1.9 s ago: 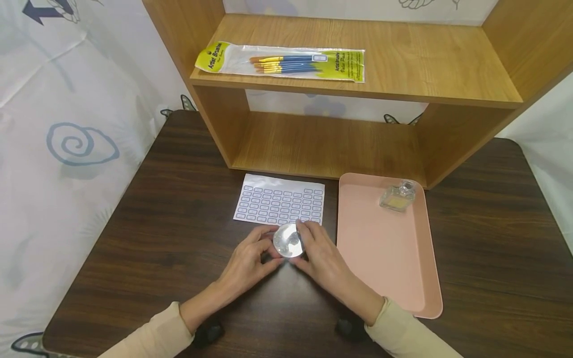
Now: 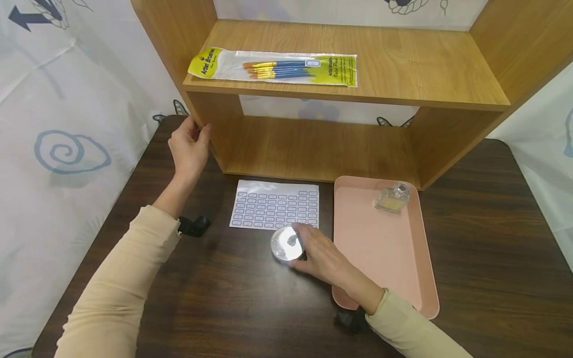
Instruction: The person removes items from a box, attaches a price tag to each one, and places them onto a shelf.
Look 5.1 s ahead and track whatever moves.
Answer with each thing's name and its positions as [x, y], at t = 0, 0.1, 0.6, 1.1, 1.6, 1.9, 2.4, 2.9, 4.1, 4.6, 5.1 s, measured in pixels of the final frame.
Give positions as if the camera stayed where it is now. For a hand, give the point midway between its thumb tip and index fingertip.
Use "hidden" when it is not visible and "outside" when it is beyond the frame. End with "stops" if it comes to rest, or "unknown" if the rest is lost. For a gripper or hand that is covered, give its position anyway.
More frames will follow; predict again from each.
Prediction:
clear round jar of metal pins: [287, 246] [287, 246] [290, 250] [293, 252] [311, 239] [348, 202] [406, 118] [421, 74] [417, 70] stops
right hand: [283, 244] [283, 244] [286, 249] [289, 249] [308, 237] [346, 204] [407, 120] [420, 75] [419, 62] [419, 61] [422, 58]

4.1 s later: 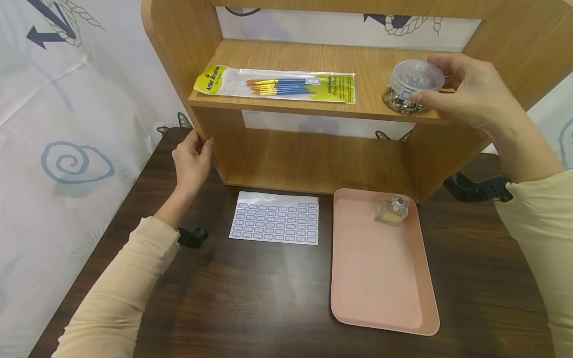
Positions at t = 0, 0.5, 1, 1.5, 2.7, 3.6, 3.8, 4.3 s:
left hand: [204, 136] [204, 136] [204, 136] [205, 136] [203, 132] [232, 179] [256, 187] [310, 198]
right hand: [414, 80] [414, 79] [417, 77] [443, 68] [427, 190] [409, 208] stops

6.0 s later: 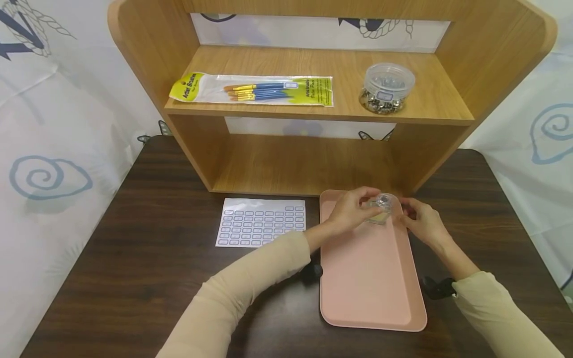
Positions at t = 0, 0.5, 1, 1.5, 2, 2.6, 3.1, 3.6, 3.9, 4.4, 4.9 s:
small glass perfume bottle: [379, 209] [379, 209] [376, 211] [372, 210] [337, 208] [285, 242] [277, 253] stops
left hand: [373, 201] [374, 201] [373, 203] [366, 198] [328, 197] [276, 233] [267, 247] [265, 251] stops

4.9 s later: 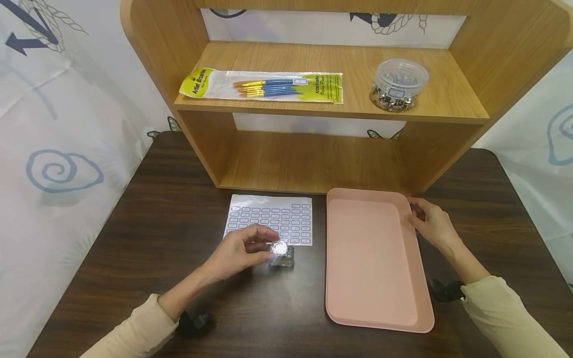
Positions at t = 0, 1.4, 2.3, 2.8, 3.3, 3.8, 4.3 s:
left hand: [268, 246] [225, 204] stops
right hand: [400, 208] [400, 208] [405, 201] [334, 195] [302, 203] [299, 203] [298, 199]

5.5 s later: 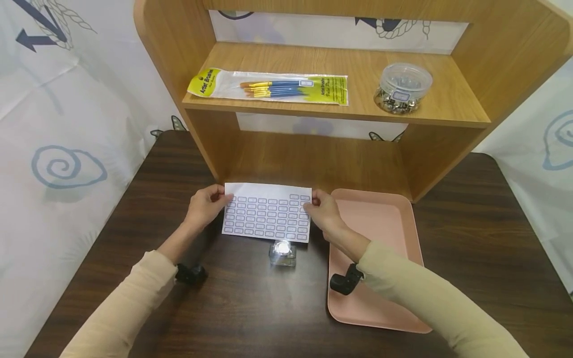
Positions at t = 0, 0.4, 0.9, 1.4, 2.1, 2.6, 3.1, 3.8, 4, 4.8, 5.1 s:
small blue-bordered price sticker: [295, 197] [297, 194] [298, 195] [301, 200] [303, 203] [304, 205] [304, 202] stops
left hand: [223, 196] [225, 192] [225, 191] [227, 193] [233, 193] stops
right hand: [297, 202] [300, 201] [296, 183] [289, 200] [294, 203] stops

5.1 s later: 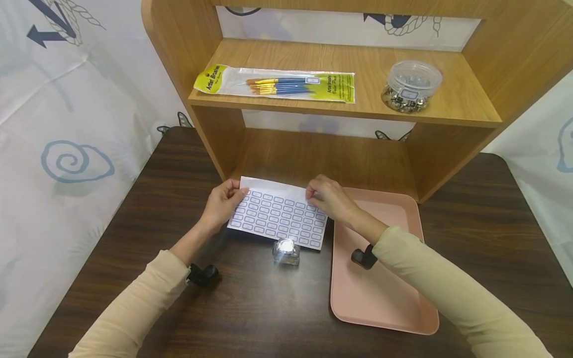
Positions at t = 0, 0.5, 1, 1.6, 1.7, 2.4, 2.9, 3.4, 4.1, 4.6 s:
small blue-bordered price sticker: [312, 198] [310, 199] [307, 196] [311, 202] [311, 204] [301, 208] [299, 211] [301, 205] [301, 211] [292, 238]
left hand: [240, 191] [237, 192] [230, 192] [231, 192] [231, 190] [287, 206] [289, 212] [287, 208] [289, 210] [278, 237]
right hand: [302, 200] [300, 201] [301, 195] [303, 200] [302, 201] [297, 209] [295, 213] [299, 202] [299, 212] [291, 238]

